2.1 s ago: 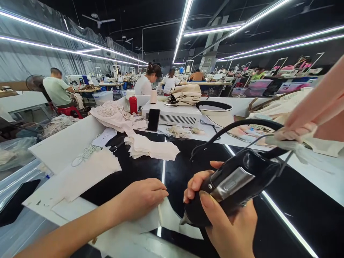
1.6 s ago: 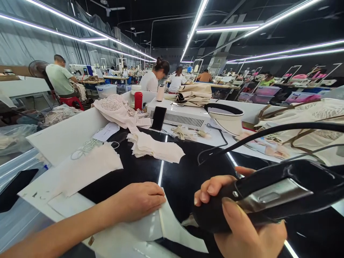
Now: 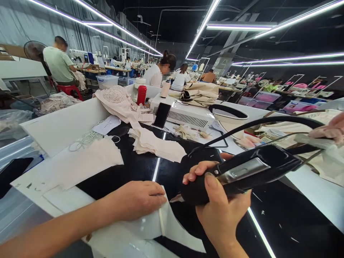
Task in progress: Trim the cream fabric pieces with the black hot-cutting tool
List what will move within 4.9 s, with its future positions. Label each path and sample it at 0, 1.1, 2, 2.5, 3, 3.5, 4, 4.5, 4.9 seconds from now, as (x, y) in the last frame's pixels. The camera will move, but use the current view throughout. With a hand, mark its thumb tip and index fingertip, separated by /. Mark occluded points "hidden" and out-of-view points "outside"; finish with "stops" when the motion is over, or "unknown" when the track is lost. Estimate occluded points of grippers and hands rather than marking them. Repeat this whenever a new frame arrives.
black hot-cutting tool: (241, 173) (241, 181) (306, 234) (292, 229) (259, 207) (266, 210) (250, 199) (236, 189) (254, 183)
cream fabric piece: (161, 224) (161, 225) (144, 205) (146, 206) (145, 204) (144, 202) (143, 202) (144, 201) (162, 223)
left hand: (161, 202)/(165, 201) (162, 215)/(159, 216) (173, 227)/(175, 230) (165, 232)/(173, 236) (165, 232)/(175, 235) (164, 229)/(174, 233) (164, 230)/(175, 233) (166, 229)/(174, 231) (162, 210)/(167, 214)
right hand: (203, 167)/(222, 156) (206, 177)/(224, 163) (250, 220)/(271, 199) (245, 221)/(273, 201) (218, 200)/(244, 187) (226, 204)/(247, 187) (214, 194)/(234, 178) (202, 185)/(222, 185) (220, 188)/(242, 178)

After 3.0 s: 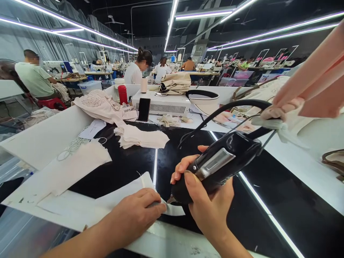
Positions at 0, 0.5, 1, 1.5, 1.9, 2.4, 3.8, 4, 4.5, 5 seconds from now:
black hot-cutting tool: (216, 165) (219, 165) (210, 161) (201, 156) (214, 148) (223, 135) stops
cream fabric piece: (134, 189) (133, 188) (133, 188) (133, 187) (152, 201) (142, 199) (146, 138) stops
left hand: (157, 209)/(166, 210) (156, 207)/(165, 208) (157, 207)/(166, 208) (158, 207)/(166, 206) (154, 192)/(159, 194) (153, 170)/(153, 174) (114, 133)/(112, 130) (100, 143)/(98, 139) (99, 147)/(97, 143) (100, 148)/(98, 144)
right hand: (181, 166)/(199, 151) (185, 166)/(200, 150) (178, 162)/(194, 147) (170, 158)/(185, 154) (183, 157)/(201, 146) (158, 205)/(152, 195) (158, 134)/(154, 131) (154, 139)/(150, 138) (144, 151)/(141, 154) (138, 162)/(134, 165)

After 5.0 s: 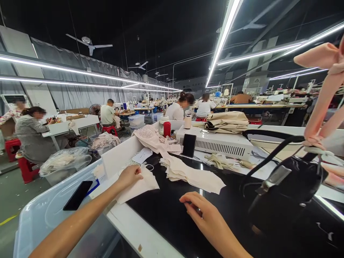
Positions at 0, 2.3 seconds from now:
cream fabric piece: (139, 185) (193, 225)
left hand: (144, 175)/(142, 170) outside/(204, 243)
right hand: (186, 203)/(179, 205) (214, 206)/(213, 202)

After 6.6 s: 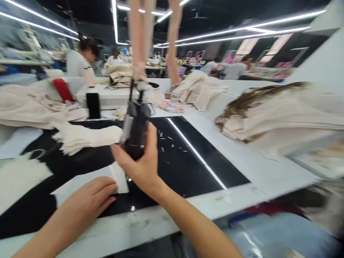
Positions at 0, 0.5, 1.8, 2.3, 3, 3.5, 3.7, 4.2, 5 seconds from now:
black hot-cutting tool: (135, 130) (148, 135) (148, 140) (148, 140) (150, 140) (152, 138) (150, 138) (149, 139) (147, 142)
right hand: (106, 146)/(132, 120) (123, 146)/(138, 134) (124, 152)/(137, 142) (124, 151)/(138, 142) (126, 152)/(139, 142) (128, 149)/(140, 139) (128, 147)/(141, 138) (126, 149)/(139, 139) (125, 151)/(139, 140)

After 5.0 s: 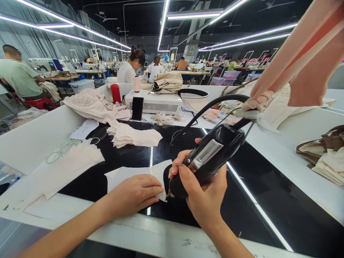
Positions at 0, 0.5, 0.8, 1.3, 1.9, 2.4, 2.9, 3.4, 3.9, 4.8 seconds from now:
black hot-cutting tool: (207, 158) (232, 146) (224, 141) (221, 142) (218, 143) (221, 146) (220, 143) (223, 145) (212, 143) (226, 148)
cream fabric piece: (138, 173) (141, 188) (141, 197) (137, 198) (137, 197) (137, 198) (137, 197) (141, 197) stops
left hand: (159, 198)/(165, 194) (157, 224)/(162, 219) (167, 198)/(171, 193) (168, 193)/(176, 187) (167, 192)/(176, 188) (168, 192)/(177, 188) (167, 192)/(175, 189) (165, 191)/(165, 195) stops
right hand: (177, 161)/(194, 152) (197, 147)/(212, 147) (196, 143)/(211, 142) (194, 145)/(208, 141) (193, 145)/(206, 143) (194, 148)/(205, 146) (192, 146)/(205, 144) (193, 148)/(211, 145) (185, 146)/(198, 144) (195, 148)/(209, 142)

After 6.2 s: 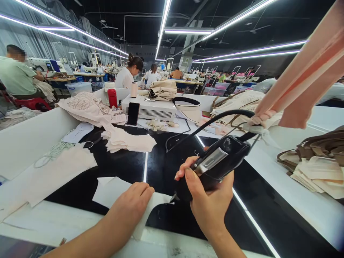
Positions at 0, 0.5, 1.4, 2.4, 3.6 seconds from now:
black hot-cutting tool: (213, 166) (217, 171) (213, 165) (187, 153) (181, 146)
left hand: (137, 202)/(152, 200) (139, 201)/(149, 203) (163, 242)/(162, 202) (164, 246)/(162, 204) (155, 218)/(158, 201)
right hand: (183, 165)/(199, 164) (184, 171)/(201, 170) (181, 164)/(197, 163) (165, 155)/(176, 153) (159, 150)/(172, 149)

